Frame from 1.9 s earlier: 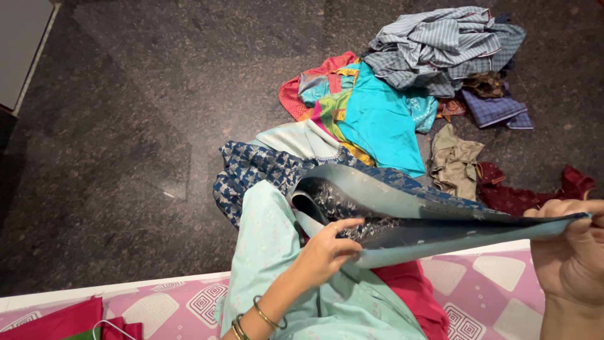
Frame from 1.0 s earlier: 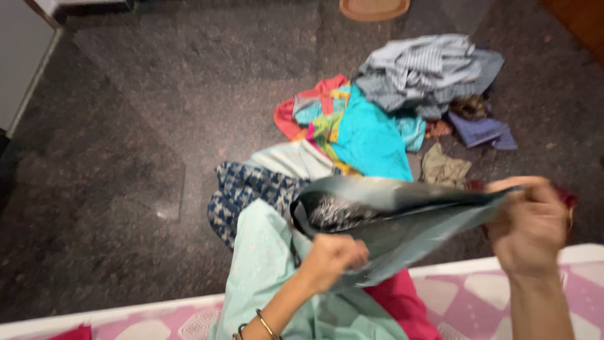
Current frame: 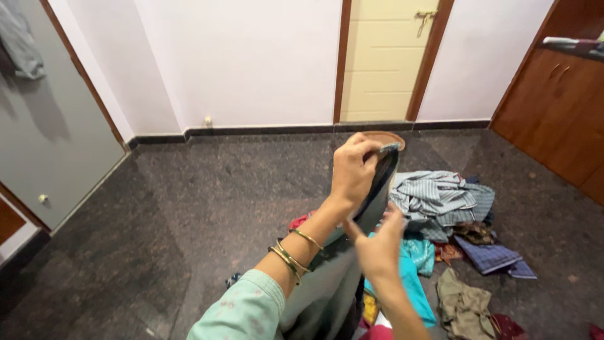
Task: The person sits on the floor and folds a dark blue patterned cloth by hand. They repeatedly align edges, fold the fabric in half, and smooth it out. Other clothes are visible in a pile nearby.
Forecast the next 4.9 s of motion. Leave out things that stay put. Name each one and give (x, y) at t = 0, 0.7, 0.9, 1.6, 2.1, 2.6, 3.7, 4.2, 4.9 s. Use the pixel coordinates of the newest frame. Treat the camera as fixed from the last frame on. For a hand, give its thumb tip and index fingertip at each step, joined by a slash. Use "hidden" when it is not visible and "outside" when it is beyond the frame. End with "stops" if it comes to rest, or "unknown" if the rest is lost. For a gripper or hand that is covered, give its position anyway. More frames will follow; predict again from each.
dark blue patterned saree with pale border: (335, 269) (272, 204) (293, 199) (353, 295) (355, 291) (355, 291) (353, 288) (351, 283) (349, 282)
left hand: (374, 151)/(380, 145) (172, 68)/(174, 57) (128, 103)/(124, 99) (321, 271)/(324, 263) (319, 323)/(324, 319) (303, 323)/(311, 310) (281, 332)/(289, 316) (288, 338)/(295, 323) (288, 330)/(294, 313)
right hand: (350, 215)/(394, 195) (360, 211)/(355, 207) (440, 123)/(432, 125) (408, 334)/(419, 293) (336, 323)/(337, 314) outside/(364, 317) (441, 249)/(435, 243) (324, 321)/(322, 313) (307, 318)/(305, 306)

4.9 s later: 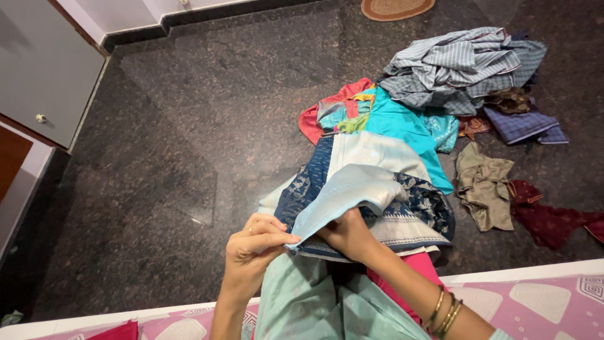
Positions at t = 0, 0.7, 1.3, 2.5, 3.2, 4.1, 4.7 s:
dark blue patterned saree with pale border: (359, 194) (362, 195) (359, 193) (341, 185) (369, 200) (346, 212) (340, 209)
left hand: (292, 252)/(296, 237) (290, 239)/(294, 227) (256, 219)/(254, 210) (207, 201)/(206, 199) (243, 233)/(244, 223) (249, 244)/(248, 235) (231, 177)/(227, 171)
right hand: (314, 231)/(311, 220) (321, 204)/(318, 194) (379, 183)/(372, 170) (482, 189)/(473, 176) (483, 259)/(488, 244) (324, 189)/(315, 184) (373, 230)/(381, 219)

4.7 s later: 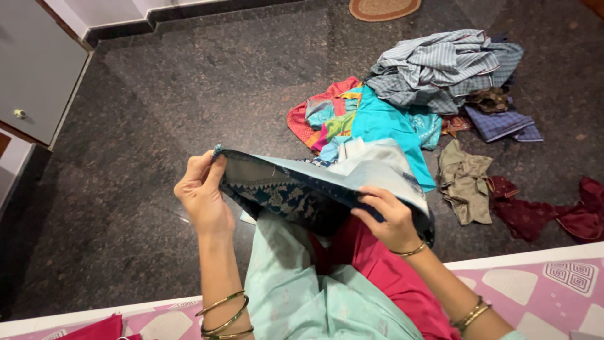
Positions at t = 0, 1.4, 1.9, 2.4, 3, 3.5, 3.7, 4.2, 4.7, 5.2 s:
dark blue patterned saree with pale border: (326, 189) (316, 195) (312, 201) (313, 203) (309, 205) (307, 201) (304, 199) stops
left hand: (221, 159)/(217, 153) (226, 202)/(222, 194) (221, 237)/(219, 228) (208, 244)/(206, 236) (203, 234)/(199, 226) (215, 228)/(213, 221) (214, 233)/(212, 225) (212, 238)/(210, 229) (193, 223)/(185, 214) (196, 227)/(190, 220)
right hand: (357, 209)/(363, 199) (373, 166)/(373, 160) (323, 200)/(329, 175) (330, 230)/(328, 220) (329, 206)/(332, 201) (335, 185)/(336, 181) (324, 180)/(322, 176) (320, 220)/(320, 208) (332, 194)/(334, 188) (327, 179)/(328, 172)

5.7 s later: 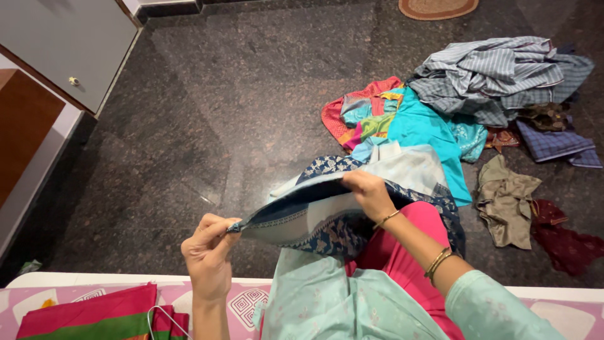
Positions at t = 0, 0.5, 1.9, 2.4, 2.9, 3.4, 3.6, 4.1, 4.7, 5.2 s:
dark blue patterned saree with pale border: (335, 203) (328, 200) (332, 201) (327, 206) (342, 188) (343, 180) (345, 183) (386, 200) (339, 162) (392, 176)
left hand: (238, 230)/(236, 222) (236, 231)/(234, 224) (226, 225)/(220, 216) (222, 224)/(216, 217) (253, 145)/(254, 138) (198, 69)/(204, 69) (274, 86)/(272, 87) (403, 178)/(410, 161) (272, 57)/(276, 74) (193, 130)/(200, 142)
right hand: (349, 186)/(346, 181) (342, 220)/(343, 211) (361, 192)/(360, 186) (361, 201)/(363, 196) (406, 140)/(404, 134) (407, 137)/(401, 140) (383, 155)/(378, 156) (401, 161)/(394, 154) (414, 196)/(413, 187) (535, 208)/(544, 193)

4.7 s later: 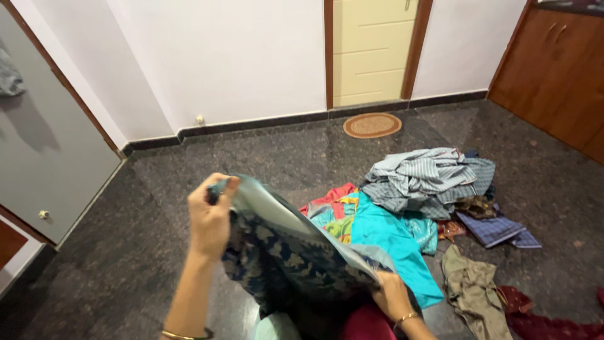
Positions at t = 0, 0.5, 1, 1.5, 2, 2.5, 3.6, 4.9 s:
dark blue patterned saree with pale border: (297, 255) (326, 257) (323, 301) (336, 293) (328, 293) (323, 299) (339, 297) (324, 292)
left hand: (235, 183)/(238, 192) (176, 235)/(180, 243) (257, 285)/(254, 286) (260, 290)/(258, 287) (263, 300)/(259, 297) (258, 295)/(254, 292) (270, 300)/(268, 292) (258, 294)/(255, 290)
right hand: (374, 283)/(372, 274) (447, 275)/(449, 262) (355, 324)/(362, 291) (422, 296)/(418, 294) (376, 258)/(382, 261) (377, 331)/(369, 318) (401, 314)/(399, 311) (354, 283)/(357, 272)

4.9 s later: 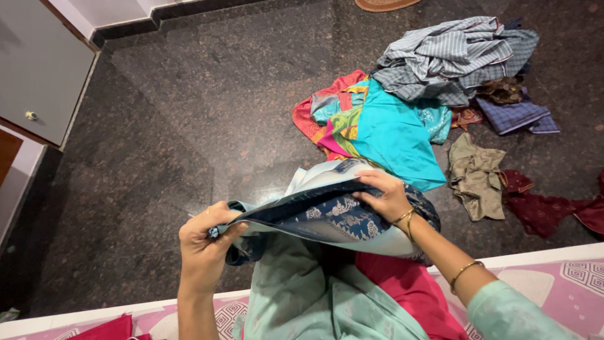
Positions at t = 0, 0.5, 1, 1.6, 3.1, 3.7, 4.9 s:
left hand: (249, 226)/(245, 222) (243, 224)/(240, 221) (235, 211)/(232, 208) (232, 216)/(230, 213) (226, 184)/(219, 183) (218, 198)/(213, 198) (219, 200)/(216, 200)
right hand: (358, 196)/(361, 185) (373, 186)/(375, 181) (415, 189)/(416, 184) (412, 180)/(409, 174) (388, 273)/(386, 258) (380, 274)/(387, 258) (419, 224)/(423, 222)

